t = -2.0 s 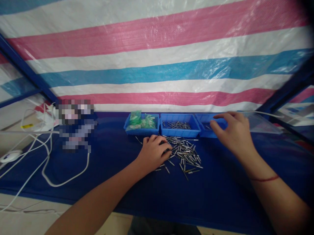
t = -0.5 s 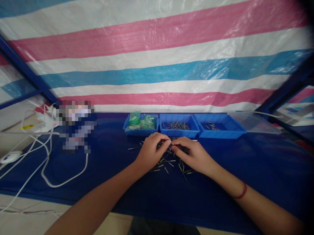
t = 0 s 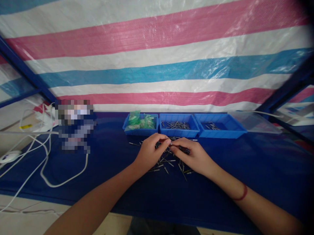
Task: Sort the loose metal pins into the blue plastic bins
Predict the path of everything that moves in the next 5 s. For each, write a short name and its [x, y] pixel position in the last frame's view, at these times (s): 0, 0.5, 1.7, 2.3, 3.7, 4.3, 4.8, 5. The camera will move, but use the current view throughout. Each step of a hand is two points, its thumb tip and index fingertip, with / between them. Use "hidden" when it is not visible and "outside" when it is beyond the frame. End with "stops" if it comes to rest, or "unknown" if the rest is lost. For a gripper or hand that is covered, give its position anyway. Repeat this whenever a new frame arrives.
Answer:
thin metal pin: hidden hidden hidden [173, 141] [187, 128] hidden hidden hidden
left hand: [169, 142]/[170, 143] [170, 143]/[172, 143] [170, 147]/[171, 146] [170, 145]/[171, 143] [171, 148]/[171, 142] [168, 150]/[167, 151] [167, 148]/[169, 146] [169, 146]/[170, 146]
right hand: [173, 148]/[170, 151] [175, 145]/[174, 145] [181, 142]/[179, 139] [176, 143]/[175, 144] [191, 130]/[190, 132] [213, 122]/[214, 117] [178, 145]/[174, 144] [174, 149]/[171, 147]

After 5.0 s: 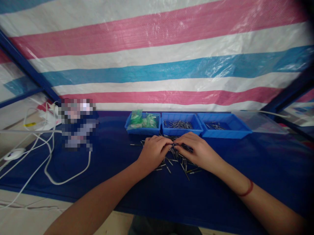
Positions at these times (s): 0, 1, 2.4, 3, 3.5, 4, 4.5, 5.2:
left hand: [172, 146]/[173, 145] [176, 149]/[175, 148] [175, 153]/[176, 151] [174, 145]/[173, 145] [175, 143]/[176, 143] [175, 143]/[175, 145] [174, 143]/[174, 143] [180, 164]/[180, 149]
right hand: [177, 148]/[174, 147] [178, 143]/[179, 145] [200, 127]/[198, 126] [178, 148]/[175, 148] [174, 150]/[170, 151] [175, 149]/[173, 149] [178, 146]/[178, 147] [225, 117]/[224, 116]

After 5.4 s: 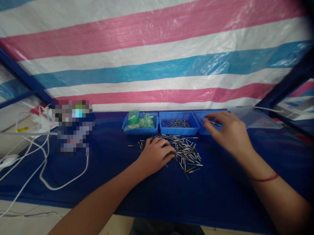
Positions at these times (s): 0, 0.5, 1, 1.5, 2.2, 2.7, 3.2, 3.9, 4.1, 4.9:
pile of metal pins: [181, 151] [181, 151] [181, 151] [181, 151] [181, 151] [181, 151] [181, 151] [174, 150] [177, 151] [176, 148]
thin metal pin: hidden hidden [173, 143] [173, 141] [173, 139] [193, 123] hidden hidden hidden hidden
left hand: [175, 156]/[175, 153] [173, 149]/[172, 150] [171, 143]/[171, 131] [172, 143]/[172, 143] [171, 141]/[172, 141] [179, 155]/[174, 139] [164, 183]/[159, 144] [172, 170]/[168, 147] [181, 169]/[174, 145] [180, 162]/[168, 136]
right hand: [205, 121]/[204, 119] [175, 153]/[173, 150] [170, 151]/[167, 152] [171, 150]/[169, 152] [174, 146]/[173, 146] [199, 124]/[197, 125] [204, 149]/[202, 139] [188, 156]/[182, 151] [189, 154]/[184, 151] [189, 156]/[181, 143]

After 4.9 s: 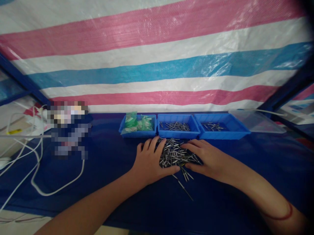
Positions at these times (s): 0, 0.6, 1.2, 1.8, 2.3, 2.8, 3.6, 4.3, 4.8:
pile of metal pins: [174, 154] [179, 160] [183, 153] [174, 159] stops
thin metal pin: hidden hidden hidden [180, 147] [178, 146] [177, 149] [179, 146] [178, 145] [206, 119]
left hand: [179, 170]/[166, 141] [187, 195]/[175, 148] [186, 165]/[181, 148] [177, 157]/[178, 153] [173, 151]/[173, 150] [179, 154]/[178, 153] [176, 150]/[179, 152] [175, 149]/[175, 149] [184, 179]/[176, 159]
right hand: [188, 162]/[180, 148] [192, 175]/[179, 153] [190, 159]/[182, 156] [182, 152]/[177, 152] [183, 148]/[176, 143] [182, 152]/[176, 151] [181, 148]/[182, 148] [181, 147]/[181, 146] [209, 126]/[209, 126]

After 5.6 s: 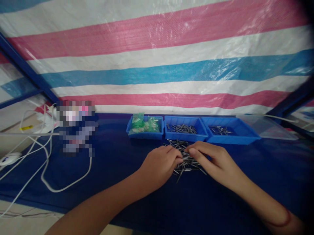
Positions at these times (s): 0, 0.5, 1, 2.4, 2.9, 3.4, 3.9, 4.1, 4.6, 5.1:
pile of metal pins: [186, 161] [186, 161] [186, 161] [186, 161] [186, 161] [186, 161] [186, 161] [186, 158] [187, 158] [195, 161]
thin metal pin: [184, 156] [184, 150] [182, 148] hidden hidden hidden hidden hidden hidden hidden
left hand: [182, 161]/[180, 163] [181, 153]/[180, 156] [180, 149]/[181, 149] [194, 186]/[194, 159] [191, 184]/[192, 162] [187, 179]/[186, 163] [186, 175]/[183, 167] [187, 178]/[180, 160] [183, 173]/[176, 165] [183, 156]/[183, 157]
right hand: [190, 154]/[187, 158] [189, 150]/[187, 154] [185, 154]/[181, 156] [227, 123]/[232, 117] [201, 141]/[197, 136] [195, 149]/[191, 148] [191, 158]/[188, 161] [191, 165]/[189, 169] [189, 170]/[187, 172] [184, 163]/[183, 165]

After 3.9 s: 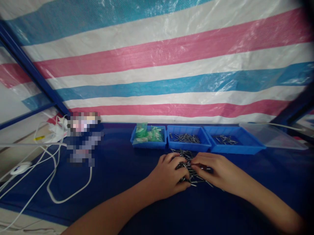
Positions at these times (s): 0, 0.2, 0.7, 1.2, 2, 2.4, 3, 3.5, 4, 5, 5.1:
thin metal pin: hidden hidden hidden [188, 166] [189, 159] [189, 160] [208, 134] hidden hidden hidden hidden
thin metal pin: hidden hidden hidden hidden hidden hidden hidden [200, 190] [186, 160] stops
left hand: [191, 187]/[188, 178] [192, 189]/[184, 170] [188, 184]/[180, 176] [186, 166]/[187, 167] [189, 165]/[189, 167] [188, 165]/[188, 167] [191, 171]/[191, 153] [194, 186]/[193, 184] [183, 162]/[184, 163] [185, 161]/[186, 162] [185, 162]/[185, 160]
right hand: [195, 168]/[192, 172] [195, 175]/[193, 179] [194, 181]/[192, 182] [189, 173]/[187, 175] [192, 162]/[193, 162] [192, 161]/[192, 160] [216, 142]/[213, 143] [206, 148]/[203, 144] [191, 165]/[187, 165] [192, 161]/[190, 163] [194, 160]/[191, 162]

